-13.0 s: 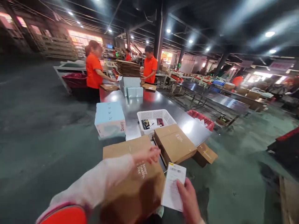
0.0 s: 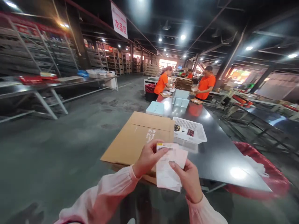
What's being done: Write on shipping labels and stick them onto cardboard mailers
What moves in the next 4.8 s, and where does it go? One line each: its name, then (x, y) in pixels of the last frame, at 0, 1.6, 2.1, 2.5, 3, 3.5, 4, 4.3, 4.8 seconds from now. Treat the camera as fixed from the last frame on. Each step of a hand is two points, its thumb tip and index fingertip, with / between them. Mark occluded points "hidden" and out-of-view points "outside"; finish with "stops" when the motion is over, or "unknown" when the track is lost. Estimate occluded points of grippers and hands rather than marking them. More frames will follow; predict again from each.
white shipping label strip: (170, 166) (165, 141) (163, 139) (161, 138) (154, 136) (150, 136) stops
left hand: (170, 150)/(167, 148) (156, 133)/(153, 130) (155, 135)/(153, 130) (152, 138)/(151, 133) (150, 139)/(144, 133) (149, 139)/(142, 133) stops

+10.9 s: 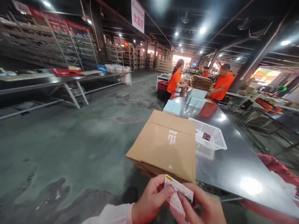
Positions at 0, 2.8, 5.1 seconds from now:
white shipping label strip: (178, 198) (207, 210) (185, 212)
left hand: (174, 188)/(176, 190) outside/(202, 215) (191, 203)/(184, 190)

